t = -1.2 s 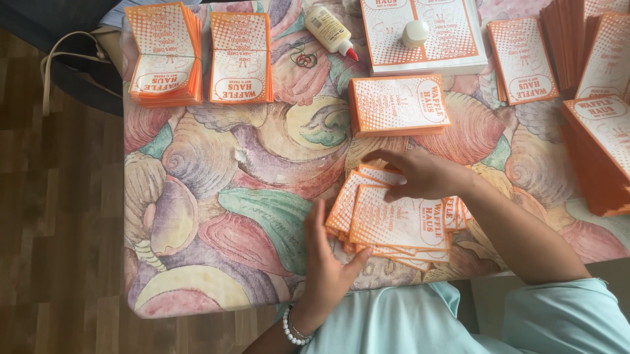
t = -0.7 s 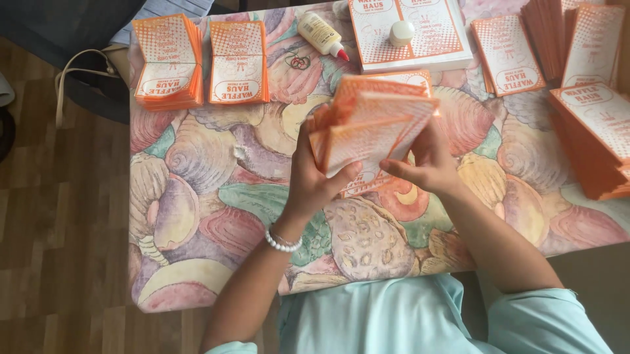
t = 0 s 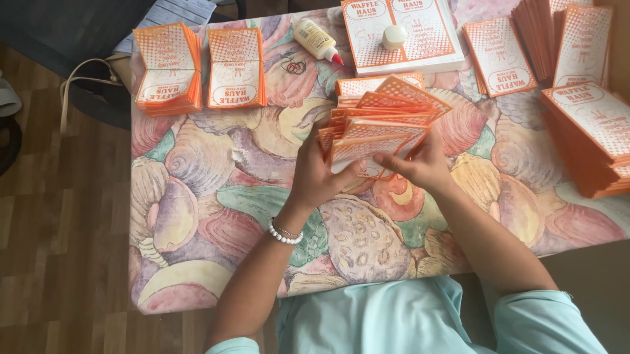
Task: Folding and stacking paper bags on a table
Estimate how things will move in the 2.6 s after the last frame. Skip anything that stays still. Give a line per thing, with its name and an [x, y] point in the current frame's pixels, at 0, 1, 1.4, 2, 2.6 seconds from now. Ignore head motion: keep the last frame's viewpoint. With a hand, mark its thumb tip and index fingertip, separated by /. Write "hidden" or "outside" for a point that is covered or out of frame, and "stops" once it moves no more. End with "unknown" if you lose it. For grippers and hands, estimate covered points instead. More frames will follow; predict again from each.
bunch of orange and white paper bags: [380, 131] [382, 145] [379, 140] [382, 144] [387, 142]
left hand: [366, 161]/[342, 115] [374, 171]/[340, 107] [371, 168]/[346, 122] [382, 175]/[357, 135] [383, 174]/[359, 135]
right hand: [373, 160]/[388, 116] [438, 166]/[424, 88] [437, 140]/[441, 62] [464, 146]/[424, 93] [467, 132]/[404, 98]

